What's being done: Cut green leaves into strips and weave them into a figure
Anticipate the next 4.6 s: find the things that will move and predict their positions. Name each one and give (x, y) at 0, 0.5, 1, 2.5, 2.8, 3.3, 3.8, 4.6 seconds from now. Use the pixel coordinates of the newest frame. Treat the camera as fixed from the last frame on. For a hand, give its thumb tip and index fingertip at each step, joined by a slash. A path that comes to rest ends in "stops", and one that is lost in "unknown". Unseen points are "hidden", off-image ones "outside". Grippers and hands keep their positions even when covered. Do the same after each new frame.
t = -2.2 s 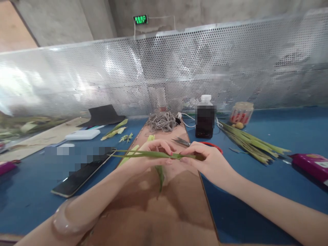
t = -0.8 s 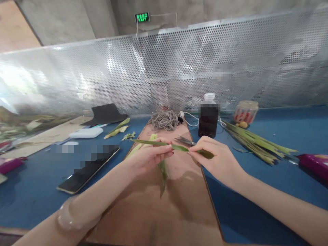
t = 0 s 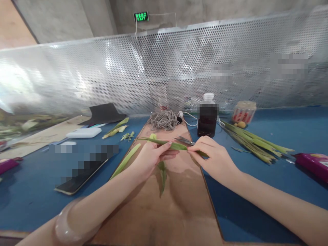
long green leaf strip: (173, 146) (175, 149) (175, 148) (173, 145) (174, 146) (173, 146) (170, 143) (168, 139)
left hand: (172, 143)/(176, 141) (177, 146)/(179, 142) (179, 146)/(180, 142) (173, 142)/(174, 138) (173, 142)/(174, 139) (171, 143)/(173, 139) (167, 140)/(168, 136) (165, 136)/(165, 130)
right hand: (192, 150)/(189, 153) (188, 157)/(185, 149) (186, 154)/(186, 152) (189, 153)/(179, 148) (187, 153)/(179, 150) (187, 157)/(179, 151) (191, 155)/(181, 153) (193, 145)/(191, 147)

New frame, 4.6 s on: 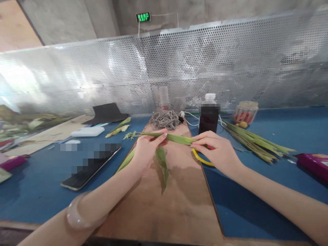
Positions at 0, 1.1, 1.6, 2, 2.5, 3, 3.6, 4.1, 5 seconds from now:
long green leaf strip: (170, 138) (173, 140) (171, 140) (170, 145) (175, 156) (179, 153) (179, 155) (181, 163) (183, 161)
left hand: (167, 135)/(167, 129) (179, 142)/(181, 140) unknown
right hand: (194, 144)/(192, 146) (189, 149)/(186, 150) (177, 156)/(172, 157) unknown

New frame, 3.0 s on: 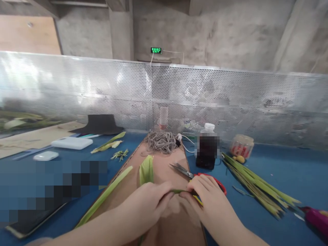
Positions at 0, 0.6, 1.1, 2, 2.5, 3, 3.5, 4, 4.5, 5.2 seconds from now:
long green leaf strip: (174, 191) (174, 195) (176, 208) (179, 205) (177, 192) (177, 189) (176, 183) (175, 180) (173, 177) (173, 174)
left hand: (171, 193)/(174, 199) (170, 193)/(178, 195) (174, 204)/(178, 208) (179, 210)/(175, 211) (174, 193)/(175, 198) (170, 191)/(173, 194) (171, 183)/(172, 187) (172, 178)/(171, 182) (169, 175)/(170, 178) (167, 173)/(168, 175)
right hand: (185, 187)/(190, 196) (185, 199)/(184, 202) (183, 211)/(182, 213) (183, 206)/(187, 211) (188, 193)/(184, 195) (189, 191)/(189, 192) (192, 193)/(184, 190) (193, 185)/(190, 187) (195, 183)/(191, 185) (199, 182)/(198, 186)

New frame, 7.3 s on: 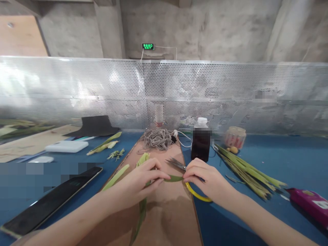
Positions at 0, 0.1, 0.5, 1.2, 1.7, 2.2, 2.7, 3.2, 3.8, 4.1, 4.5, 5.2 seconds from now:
long green leaf strip: (171, 178) (171, 178) (169, 178) (166, 175) (163, 176) (164, 177) (163, 173) (161, 169) (161, 167) (161, 167) (161, 167) (162, 163)
left hand: (160, 179)/(171, 180) (160, 178)/(171, 180) (160, 174)/(171, 178) (158, 166)/(165, 172) (160, 168)/(168, 173) (161, 169)/(170, 175) (158, 164)/(166, 170) (158, 160)/(164, 166) (156, 158)/(163, 162) (156, 159)/(163, 162) (156, 158)/(163, 161) (155, 156)/(162, 158)
right hand: (185, 176)/(185, 180) (185, 175)/(186, 177) (187, 176)/(188, 181) (187, 177)/(183, 178) (187, 180)/(183, 179) (185, 187)/(182, 188) (185, 178)/(182, 183) (183, 182)/(181, 187) (182, 183)/(179, 189) (178, 196)/(179, 187) (182, 188)/(180, 188) (188, 177)/(184, 177)

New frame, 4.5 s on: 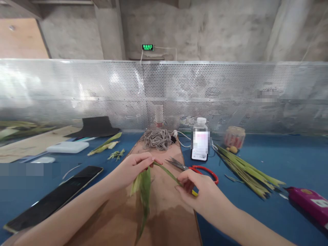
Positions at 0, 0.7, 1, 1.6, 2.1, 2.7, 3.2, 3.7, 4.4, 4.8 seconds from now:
long green leaf strip: (160, 166) (161, 163) (162, 163) (162, 163) (162, 163) (163, 164) (163, 165) (163, 166) (163, 167) (165, 171)
right hand: (181, 187)/(179, 187) (186, 176)/(183, 176) (188, 173)/(184, 176) (185, 178)/(185, 178) (186, 178)/(180, 175) (189, 173)/(184, 174) (188, 170)/(182, 170) (188, 172)/(184, 171) (192, 173)/(187, 173) (186, 178)/(183, 175)

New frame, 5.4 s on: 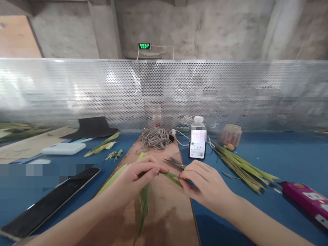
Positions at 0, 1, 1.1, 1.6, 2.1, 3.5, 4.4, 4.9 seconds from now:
long green leaf strip: (166, 174) (161, 166) (163, 167) (165, 171) (173, 177) (166, 178) (159, 174) (161, 182)
left hand: (158, 168)/(166, 172) (153, 159)/(163, 162) (154, 160)/(163, 164) (154, 167)/(165, 168) (158, 176)/(171, 174) (156, 180)/(169, 178) (156, 180)/(171, 179) (161, 188)/(172, 189)
right hand: (183, 176)/(181, 180) (183, 180)/(178, 172) (182, 180)/(178, 170) (188, 177)/(182, 177) (187, 177)/(182, 176) (188, 184)/(181, 189) (185, 182)/(182, 192) (180, 196)/(178, 200)

